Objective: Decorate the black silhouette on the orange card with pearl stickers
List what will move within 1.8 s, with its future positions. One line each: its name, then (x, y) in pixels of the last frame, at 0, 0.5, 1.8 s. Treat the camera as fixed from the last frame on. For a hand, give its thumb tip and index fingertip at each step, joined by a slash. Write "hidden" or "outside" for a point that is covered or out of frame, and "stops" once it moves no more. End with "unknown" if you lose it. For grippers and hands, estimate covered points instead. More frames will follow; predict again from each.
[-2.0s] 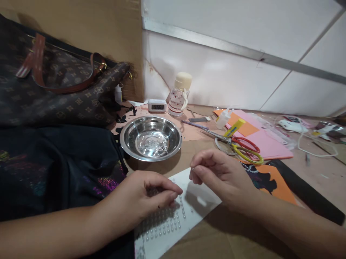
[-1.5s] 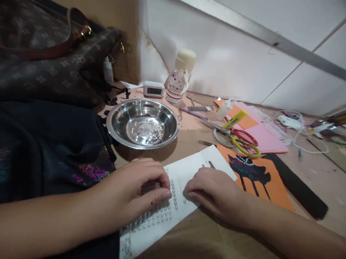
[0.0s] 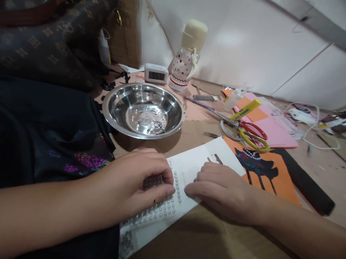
right hand: (196, 191)/(187, 193) (202, 193)/(190, 196) (201, 211)/(184, 206)

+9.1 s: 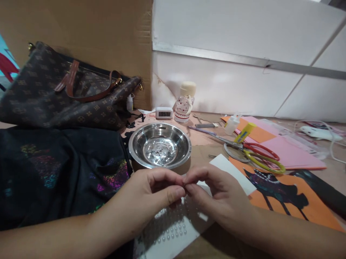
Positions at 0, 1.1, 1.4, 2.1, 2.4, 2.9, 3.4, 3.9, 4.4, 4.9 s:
small strip of pearl stickers: (184, 184) (180, 192) (181, 189) (182, 197) (182, 198) (180, 195) (180, 196) (180, 197) (184, 191) (184, 187)
left hand: (186, 191)/(186, 192) (180, 196)/(175, 198) (180, 194)/(181, 204) (183, 191)/(184, 204) (181, 192)/(180, 208) (180, 192)/(179, 205) (178, 191)/(176, 207) (179, 193)/(175, 206) (187, 192)/(188, 200) (186, 188)/(188, 199)
right hand: (187, 185)/(184, 186) (182, 195)/(181, 188) (183, 192)/(181, 188) (185, 192)/(183, 190) (184, 195)/(182, 193) (182, 196)/(181, 190) (180, 196)/(179, 189) (182, 195)/(182, 191) (184, 191)/(185, 188) (185, 188)/(182, 187)

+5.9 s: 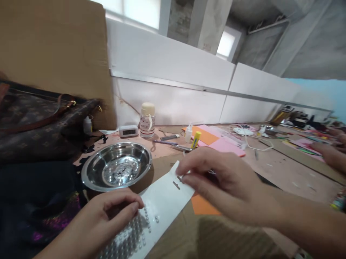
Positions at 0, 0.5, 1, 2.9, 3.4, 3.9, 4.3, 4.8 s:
black smartphone: (243, 174) (247, 174) (260, 173) (202, 239) (202, 239) (202, 239) (200, 241) (199, 226)
right hand: (184, 175)/(179, 176) (247, 183)/(244, 171) (253, 186)/(250, 161) (231, 238)/(220, 224) (231, 234)/(220, 225) outside/(217, 212) outside/(208, 217) (202, 251)/(198, 195)

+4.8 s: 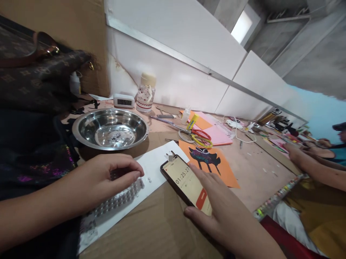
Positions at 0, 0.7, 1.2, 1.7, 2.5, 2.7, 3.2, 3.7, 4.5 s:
black smartphone: (187, 187) (187, 183) (229, 156) (226, 154) (218, 150) stops
left hand: (146, 174)/(144, 180) (145, 175)/(144, 181) (140, 171)/(143, 179) (139, 168)/(144, 173) (137, 164)/(137, 176) (137, 163)/(144, 171) (138, 163)/(141, 172) (134, 168)/(136, 175) (139, 167)/(139, 174)
right hand: (187, 205)/(189, 166) (189, 199)/(186, 165) (224, 161)/(227, 145) unknown

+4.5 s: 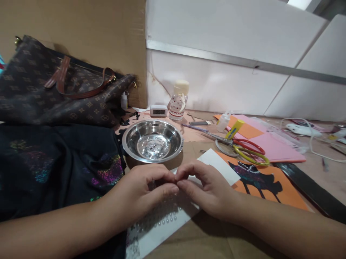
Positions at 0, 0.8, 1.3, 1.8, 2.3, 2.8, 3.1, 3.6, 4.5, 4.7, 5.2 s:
small strip of pearl stickers: (176, 185) (174, 188) (176, 179) (174, 186) (173, 187) (175, 180) (176, 178) (175, 179) hidden hidden hidden
left hand: (176, 187)/(177, 194) (172, 185)/(174, 196) (174, 180)/(178, 190) (172, 181)/(172, 196) (172, 183)/(168, 198) (173, 178)/(179, 189) (175, 180)/(181, 186) (173, 178)/(176, 185) (181, 186)/(164, 199) (182, 187)/(165, 201) (181, 188)/(165, 202)
right hand: (180, 183)/(176, 182) (177, 186)/(175, 184) (180, 179)/(178, 179) (178, 184)/(175, 183) (177, 188)/(175, 188) (179, 175)/(175, 174) (179, 176)/(174, 174) (180, 178)/(174, 182) (196, 193)/(190, 200) (195, 195)/(189, 204) (194, 200)/(187, 205)

